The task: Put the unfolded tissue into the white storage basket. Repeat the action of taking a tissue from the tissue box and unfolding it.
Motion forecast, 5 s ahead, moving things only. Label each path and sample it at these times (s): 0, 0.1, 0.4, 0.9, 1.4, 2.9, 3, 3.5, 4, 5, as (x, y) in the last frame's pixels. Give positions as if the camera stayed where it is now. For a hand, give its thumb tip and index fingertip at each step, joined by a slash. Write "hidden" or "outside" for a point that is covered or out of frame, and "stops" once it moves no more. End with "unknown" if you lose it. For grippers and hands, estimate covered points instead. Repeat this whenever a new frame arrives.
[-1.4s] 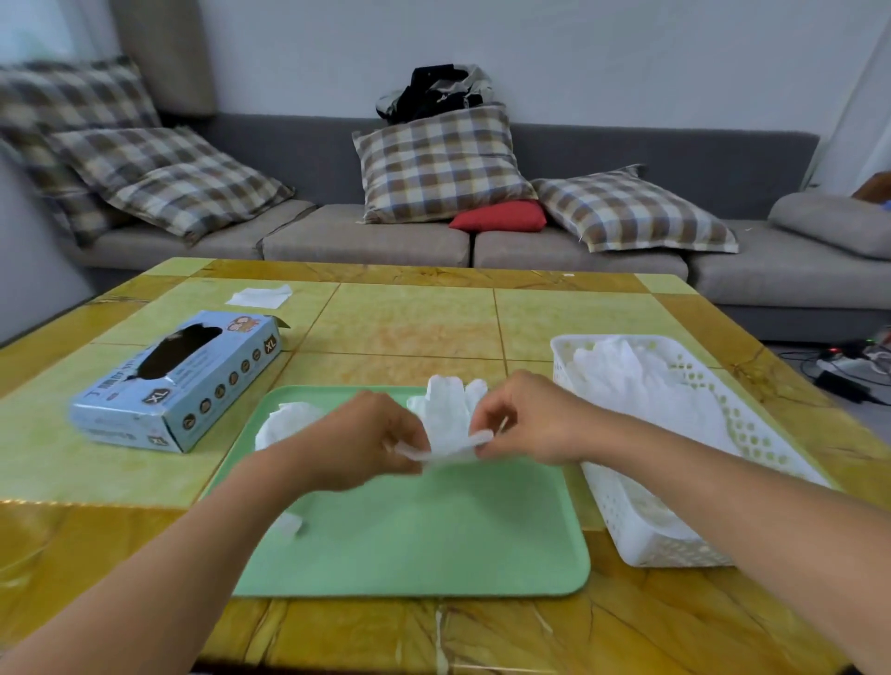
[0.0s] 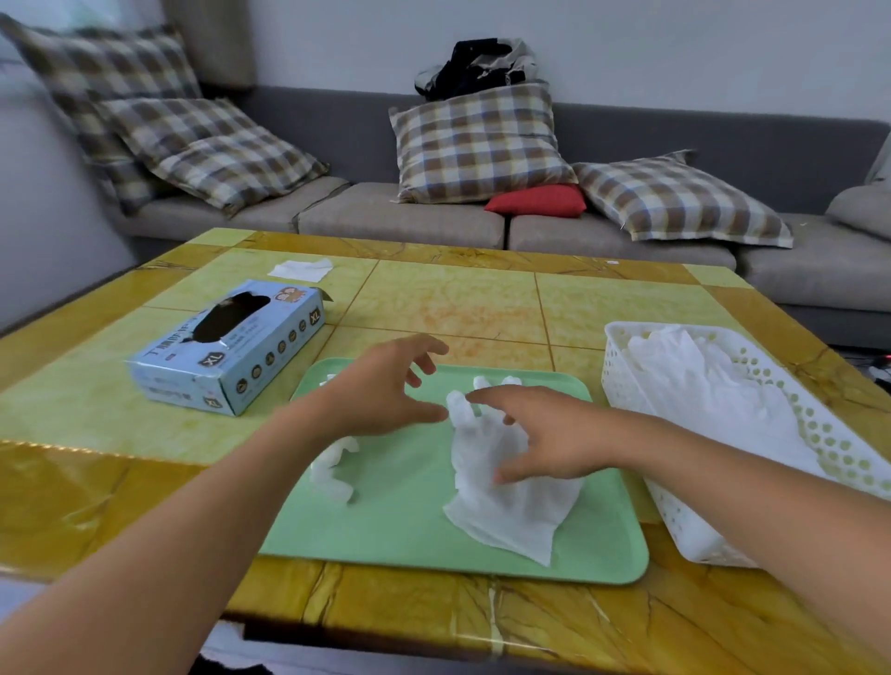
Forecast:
white disposable glove: (511, 487) (511, 487) (511, 487) (511, 487) (511, 487) (511, 487) (511, 487) (511, 487) (511, 487) (523, 448)
white disposable glove: (331, 457) (331, 457) (289, 429) (336, 338) (595, 360) (590, 274) (586, 295) (521, 418) (512, 445) (542, 439)
left hand: (448, 413)/(448, 345) (387, 379)/(388, 326) (318, 408)/(311, 380) (383, 342)/(407, 297) (549, 391)/(533, 395) (526, 227)/(536, 232) (522, 273)/(528, 272) (465, 461)/(477, 460) (450, 477)/(470, 502) (487, 483)/(489, 474)
right hand: (490, 477)/(464, 395) (447, 433)/(432, 389) (298, 499)/(325, 470) (429, 314)/(411, 321) (565, 309)/(557, 314) (593, 257)/(577, 256) (566, 312)/(561, 309) (531, 487)/(546, 478) (526, 518)/(511, 508) (514, 512)/(514, 499)

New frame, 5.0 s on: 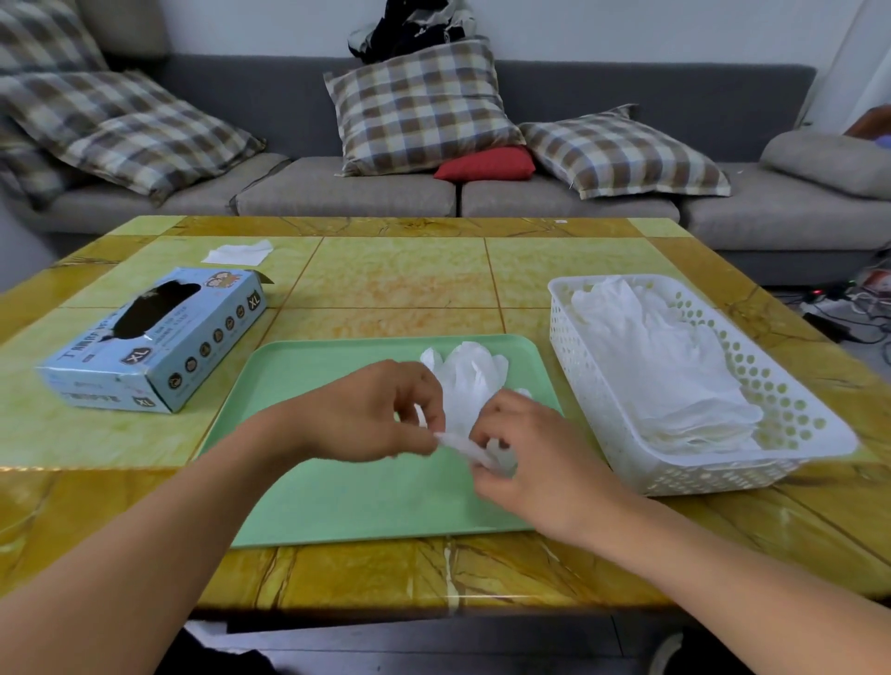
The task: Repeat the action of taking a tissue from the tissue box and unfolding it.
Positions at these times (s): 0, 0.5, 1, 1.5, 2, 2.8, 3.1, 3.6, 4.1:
white disposable glove: (466, 411) (487, 361) (520, 318) (496, 317) (520, 336) (699, 289) (756, 61) (666, 322) (714, 363)
white disposable glove: (466, 397) (482, 363) (505, 324) (485, 324) (510, 339) (686, 290) (749, 63) (662, 322) (714, 363)
left hand: (436, 449)/(436, 440) (490, 274)/(490, 261) (487, 217)/(504, 216) (472, 228)/(494, 217) (502, 286)/(518, 283) (686, 155)/(705, 165) (726, 20)/(725, 36) (638, 364)/(659, 356) (728, 425)/(675, 400)
right hand: (465, 474)/(465, 461) (493, 256)/(491, 249) (559, 214)/(502, 246) (503, 266)/(465, 289) (551, 253)/(526, 252) (740, 164)/(693, 182) (805, 18)/(797, 4) (718, 365)/(709, 356) (741, 315)/(707, 330)

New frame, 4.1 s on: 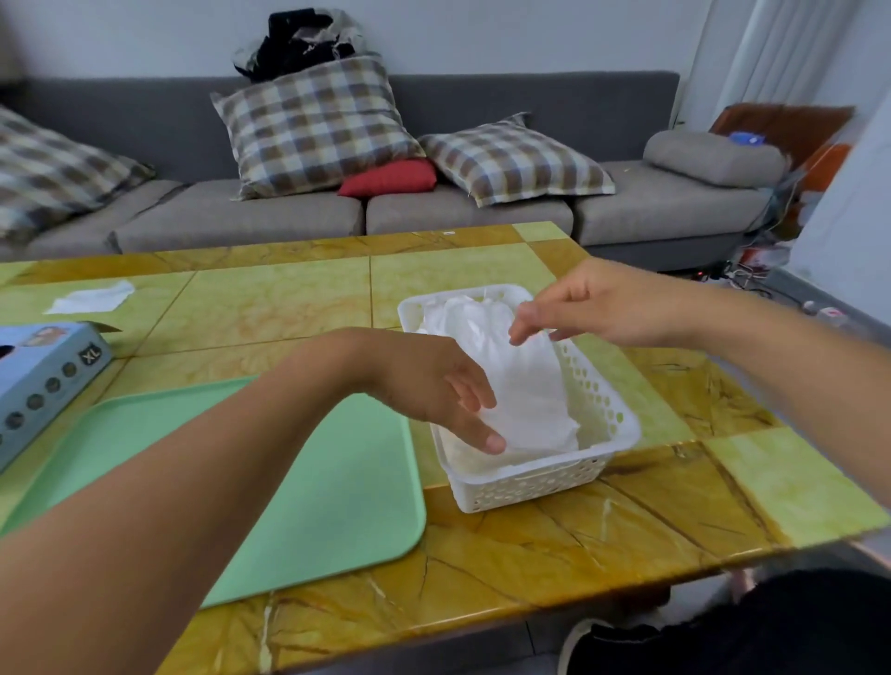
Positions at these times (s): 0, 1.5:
left hand: (509, 440)/(491, 414) (506, 451)/(472, 353)
right hand: (513, 332)/(503, 346) (497, 432)/(457, 336)

